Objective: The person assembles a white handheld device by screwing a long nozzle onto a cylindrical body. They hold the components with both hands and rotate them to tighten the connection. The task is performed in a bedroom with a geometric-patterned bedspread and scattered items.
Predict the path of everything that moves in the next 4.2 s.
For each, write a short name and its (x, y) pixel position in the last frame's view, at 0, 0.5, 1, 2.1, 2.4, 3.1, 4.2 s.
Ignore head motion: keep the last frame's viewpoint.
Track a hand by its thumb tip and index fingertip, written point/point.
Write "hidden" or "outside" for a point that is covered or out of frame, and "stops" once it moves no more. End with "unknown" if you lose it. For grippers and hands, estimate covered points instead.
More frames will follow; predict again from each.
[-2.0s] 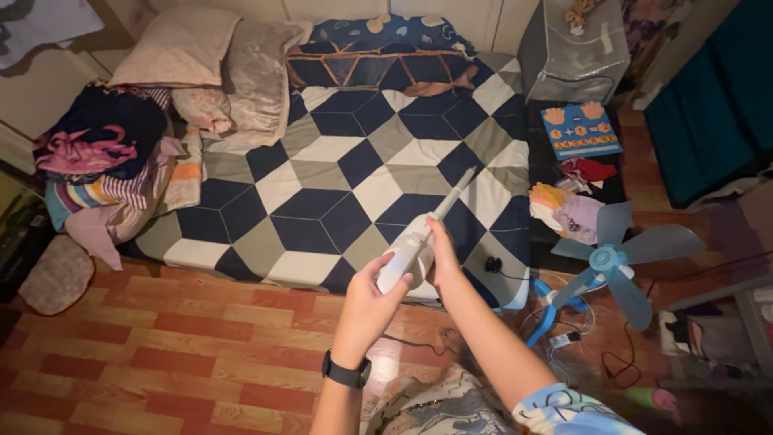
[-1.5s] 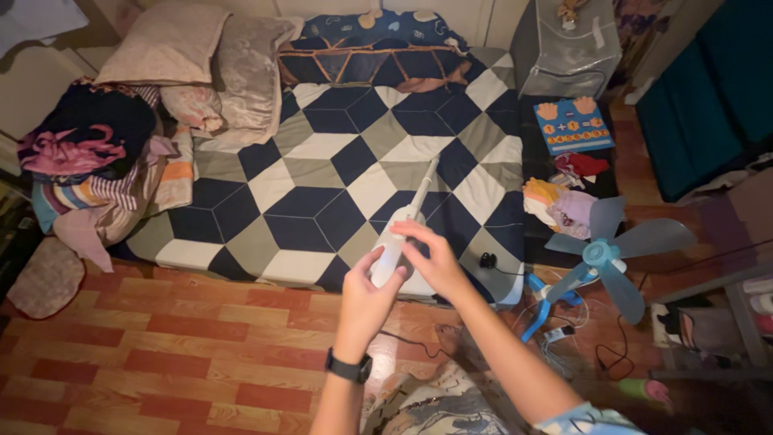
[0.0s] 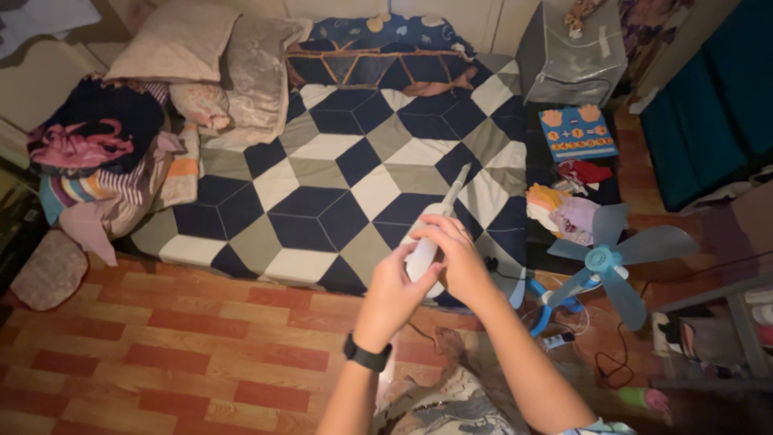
white handheld vacuum with long nozzle: (431, 231) (426, 235) (425, 242) (415, 232) (388, 248) (374, 252) (369, 233)
left hand: (442, 265)/(425, 244) (428, 287)/(407, 259) (437, 286)/(409, 252) (432, 271)/(407, 249) (406, 294)/(379, 266) (393, 298)/(366, 270) (394, 267)/(367, 246)
right hand: (427, 260)/(418, 235) (418, 278)/(407, 239) (410, 269)/(415, 243) (405, 261)/(404, 242) (385, 287)/(379, 267) (373, 287)/(367, 269) (367, 263)/(359, 246)

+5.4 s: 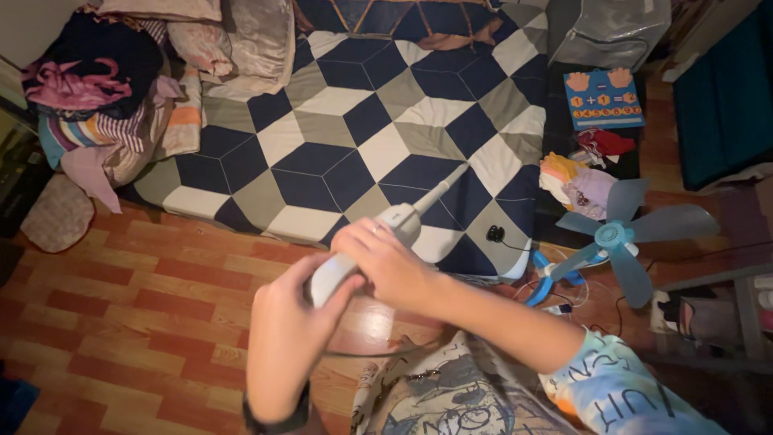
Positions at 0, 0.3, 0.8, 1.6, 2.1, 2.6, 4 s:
white handheld vacuum with long nozzle: (385, 233) (346, 224) (383, 246) (392, 244) (414, 218) (445, 213) (463, 109)
left hand: (360, 281)/(330, 259) (352, 282)/(317, 256) (338, 286)/(317, 266) (348, 277)/(323, 252) (398, 253)/(373, 230) (446, 261)/(422, 231) (483, 152)/(455, 105)
right hand: (348, 283)/(335, 253) (329, 275)/(320, 243) (344, 283)/(320, 257) (350, 274)/(330, 246) (386, 250)/(377, 227) (417, 242)/(419, 220) (460, 115)/(459, 110)

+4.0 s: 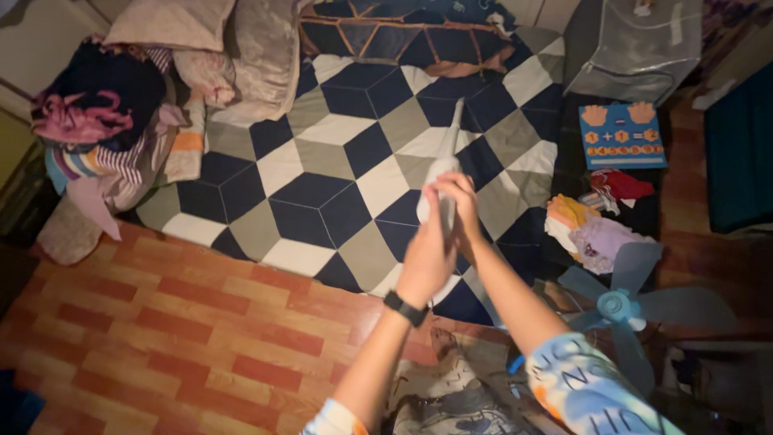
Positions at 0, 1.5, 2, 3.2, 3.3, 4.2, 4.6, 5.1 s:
white handheld vacuum with long nozzle: (440, 186) (416, 152) (414, 157) (398, 164) (401, 172) (345, 273) (322, 271) (321, 231)
left hand: (456, 239)/(426, 189) (443, 187)/(408, 158) (458, 193)/(421, 162) (443, 195)/(401, 161) (450, 206)/(407, 172) (409, 337)/(362, 270) (376, 322)/(323, 263) (350, 260)/(306, 224)
right hand: (440, 188)/(439, 181) (401, 175)/(402, 172) (407, 170)/(413, 169) (390, 178)/(396, 176) (394, 184)/(401, 183) (346, 280)/(350, 278) (326, 296)/(324, 290) (324, 231)/(318, 228)

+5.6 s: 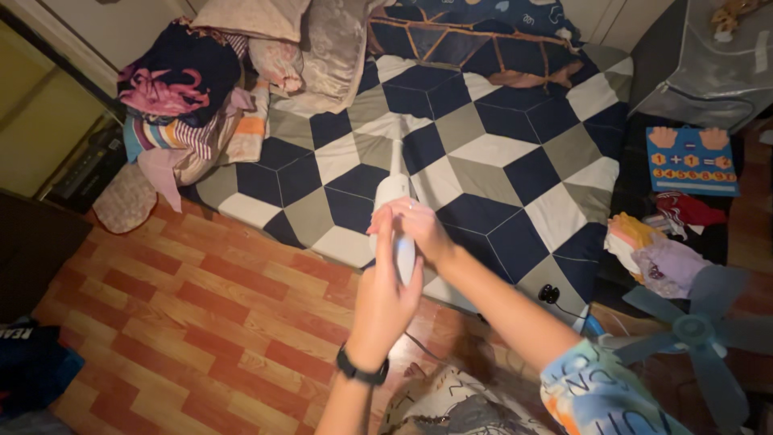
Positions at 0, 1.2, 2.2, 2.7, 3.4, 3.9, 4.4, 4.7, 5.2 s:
white handheld vacuum with long nozzle: (393, 208) (385, 205) (457, 229) (469, 148) (469, 144) (476, 118) (446, 129) (471, 132) (416, 132)
left hand: (418, 260)/(379, 206) (410, 229)/(379, 197) (495, 261)/(479, 249) (489, 187)/(484, 149) (482, 176)/(491, 154) (498, 136)/(504, 118) (468, 156)/(475, 134) (503, 152)/(506, 135) (439, 158)/(442, 136)
right hand: (387, 226)/(380, 229) (400, 229)/(388, 204) (471, 257)/(467, 235) (479, 172)/(480, 163) (489, 172)/(497, 156) (500, 138)/(506, 126) (466, 151)/(476, 141) (503, 147)/(509, 137) (440, 153)/(443, 139)

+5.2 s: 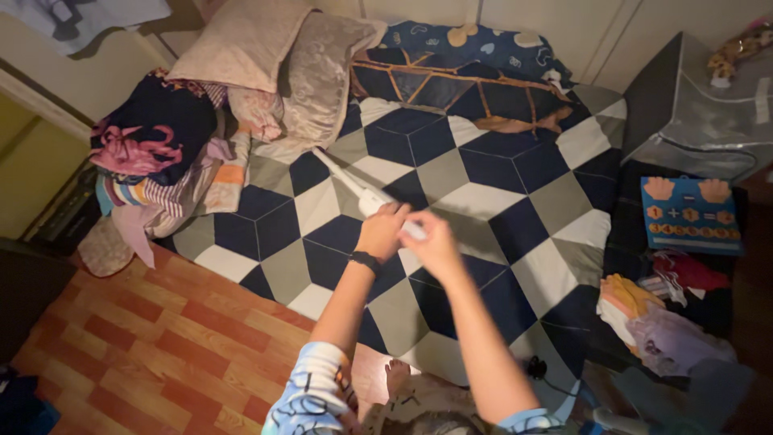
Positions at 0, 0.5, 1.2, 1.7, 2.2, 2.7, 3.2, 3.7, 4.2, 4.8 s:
white handheld vacuum with long nozzle: (379, 209) (408, 222) (352, 221) (418, 228) (365, 211) (371, 222) (347, 208) (372, 183) (325, 184) (344, 181)
left hand: (405, 233)/(409, 210) (443, 230)/(443, 214) (372, 233)/(375, 220) (462, 228)/(448, 219) (389, 222)/(393, 199) (408, 232)/(411, 207) (374, 226)/(371, 210) (403, 190)/(407, 174) (347, 201)/(356, 183) (378, 184)/(385, 163)
right hand: (401, 235)/(406, 219) (446, 236)/(457, 204) (383, 260)/(386, 213) (466, 234)/(487, 189) (395, 230)/(398, 207) (408, 232)/(415, 209) (371, 242)/(376, 222) (407, 189)/(420, 175) (355, 210)/(357, 190) (380, 173)/(397, 158)

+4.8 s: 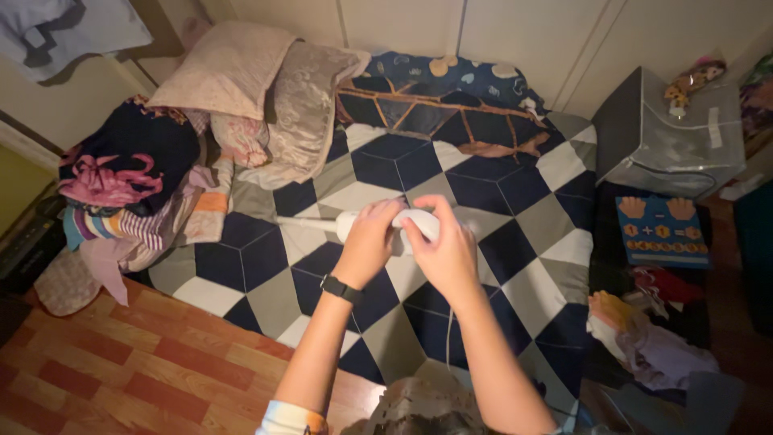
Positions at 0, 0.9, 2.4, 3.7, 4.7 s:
white handheld vacuum with long nozzle: (366, 228) (369, 224) (388, 230) (371, 246) (408, 267)
left hand: (397, 230)/(404, 210) (389, 242)/(402, 226) (418, 239)/(430, 220) (394, 265)/(404, 241) (439, 278)/(444, 251)
right hand: (404, 221)/(419, 206) (400, 231)/(412, 228) (441, 209)/(444, 210) (423, 243)/(429, 235) (473, 248)/(479, 245)

